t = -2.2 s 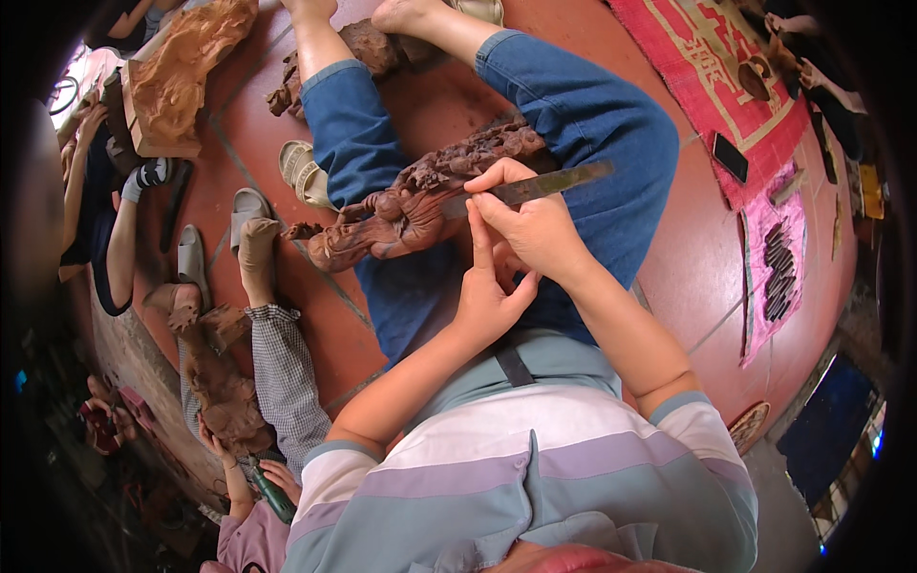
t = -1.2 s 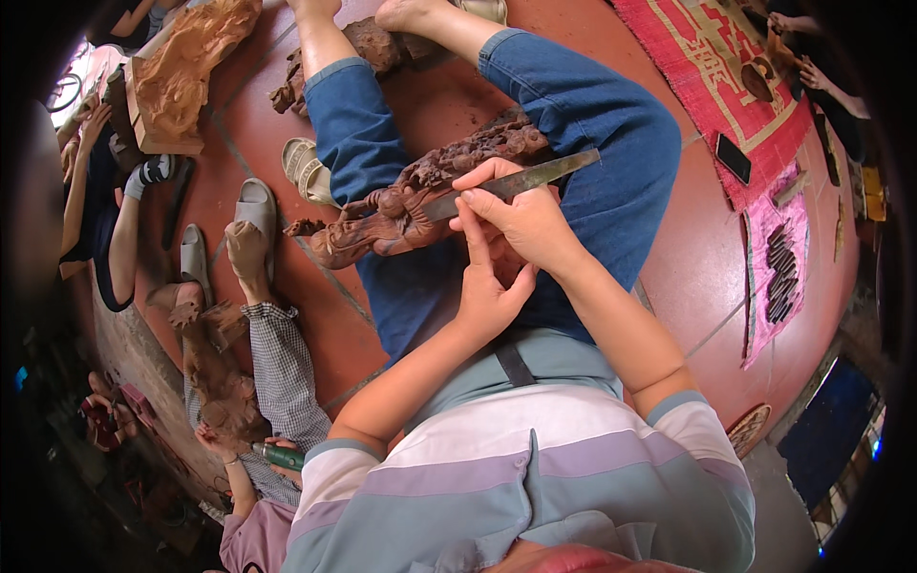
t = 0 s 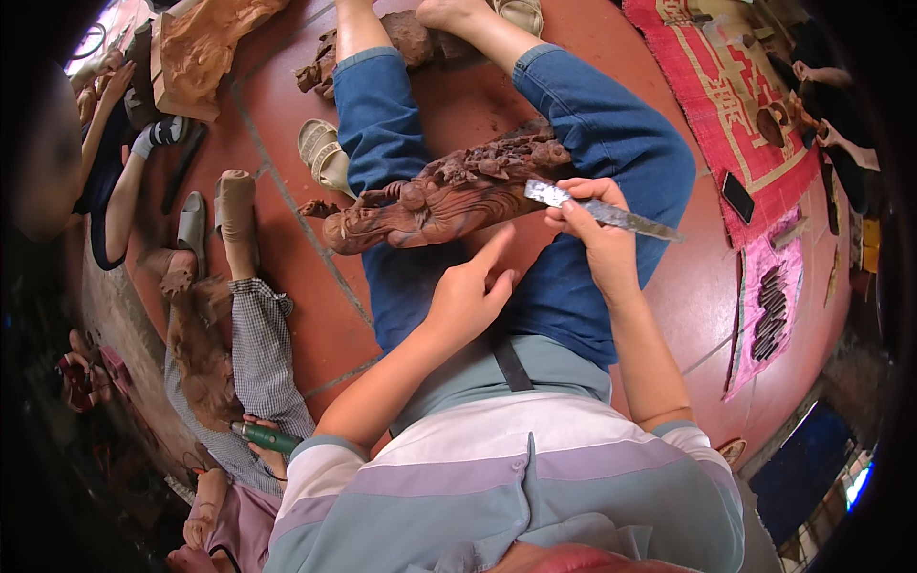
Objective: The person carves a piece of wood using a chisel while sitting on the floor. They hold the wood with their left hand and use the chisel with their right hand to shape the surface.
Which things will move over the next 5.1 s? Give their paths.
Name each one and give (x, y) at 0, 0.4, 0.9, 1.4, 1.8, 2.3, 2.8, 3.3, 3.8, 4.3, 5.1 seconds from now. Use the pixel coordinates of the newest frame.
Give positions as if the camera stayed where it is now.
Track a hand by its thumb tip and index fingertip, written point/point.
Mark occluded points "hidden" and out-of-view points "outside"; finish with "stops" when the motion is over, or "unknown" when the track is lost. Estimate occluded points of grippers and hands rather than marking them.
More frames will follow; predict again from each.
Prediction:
dark carved wooden statue: (447, 196) (448, 197) (449, 181) (415, 165) (419, 156) (419, 179) (423, 192) (436, 172) (433, 175) (439, 166) (432, 167)
flat metal chisel: (602, 212) (596, 208) (613, 202) (548, 201) (579, 188) (528, 187) (556, 191) (556, 190) (551, 181) (586, 189) (556, 171)
left hand: (502, 278)/(501, 226) (343, 227)/(288, 203) (335, 175)/(277, 160) (281, 156)/(251, 134) (285, 142)/(266, 123) (284, 159)/(273, 140) (287, 181)/(275, 158) (305, 167)/(294, 138) (300, 161)/(296, 140) (306, 154)/(301, 136) (306, 146)/(309, 133)
right hand: (567, 200)/(569, 192) (551, 200)/(558, 203) (568, 188)/(575, 198) (498, 191)/(507, 196) (527, 171)/(536, 176) (478, 181)/(489, 183) (500, 192)/(509, 196) (495, 185)/(508, 189) (500, 171)/(512, 175) (537, 178)/(547, 183) (506, 172)/(518, 172)

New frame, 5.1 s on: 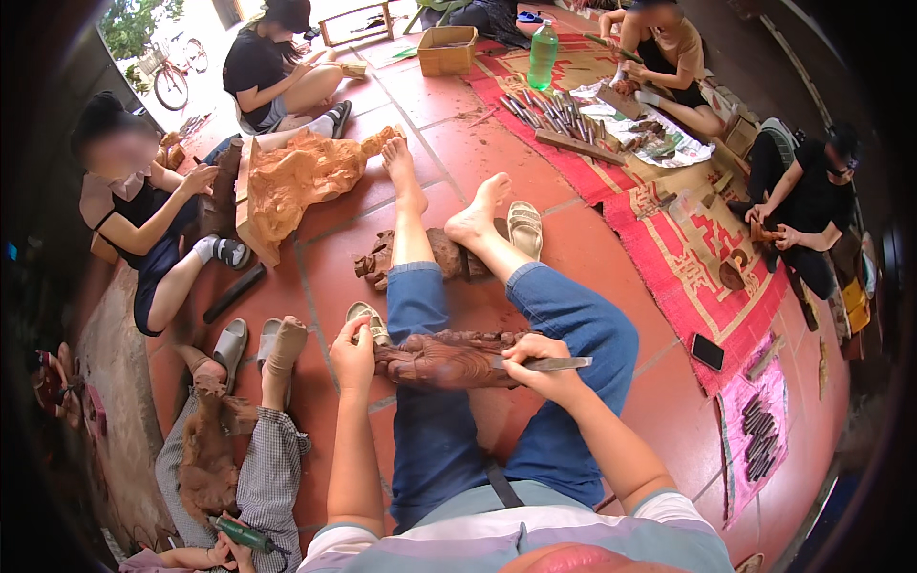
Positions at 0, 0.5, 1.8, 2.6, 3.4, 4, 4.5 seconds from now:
flat metal chisel: (543, 364) (562, 387) (563, 372) (542, 349) (559, 357) (558, 358) (545, 344)
right hand: (508, 366)/(516, 366) (530, 392)/(534, 383) (525, 374)/(528, 373) (501, 361)/(508, 365) (519, 363)/(523, 367) (516, 365)/(521, 367) (510, 357)/(514, 358)

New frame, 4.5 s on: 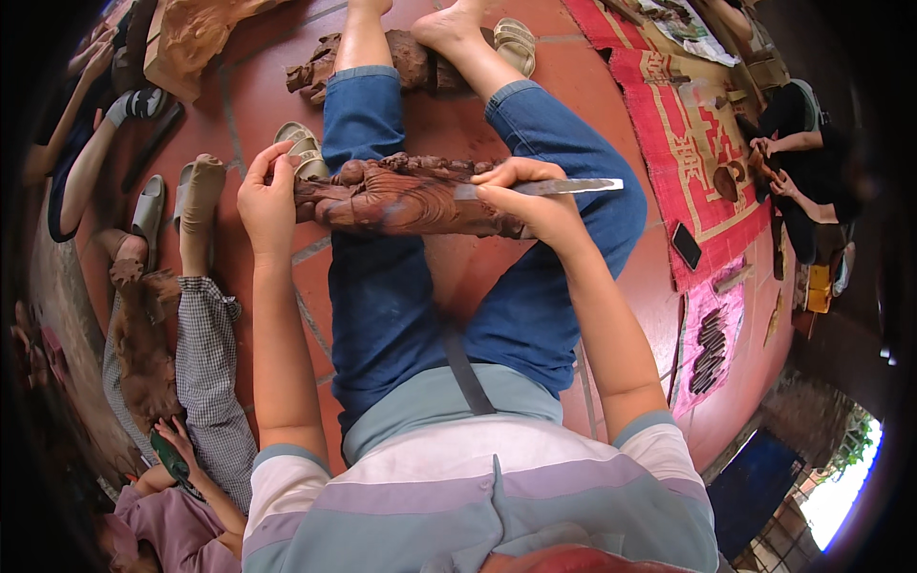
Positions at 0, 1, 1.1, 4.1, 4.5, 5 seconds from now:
flat metal chisel: (539, 188) (531, 183) (552, 189) (553, 228) (543, 210) (547, 221)
right hand: (490, 196)/(495, 199) (481, 189)/(488, 192) (494, 192)/(501, 196) (506, 220)/(517, 216) (493, 213)/(504, 212) (499, 219)/(510, 222)

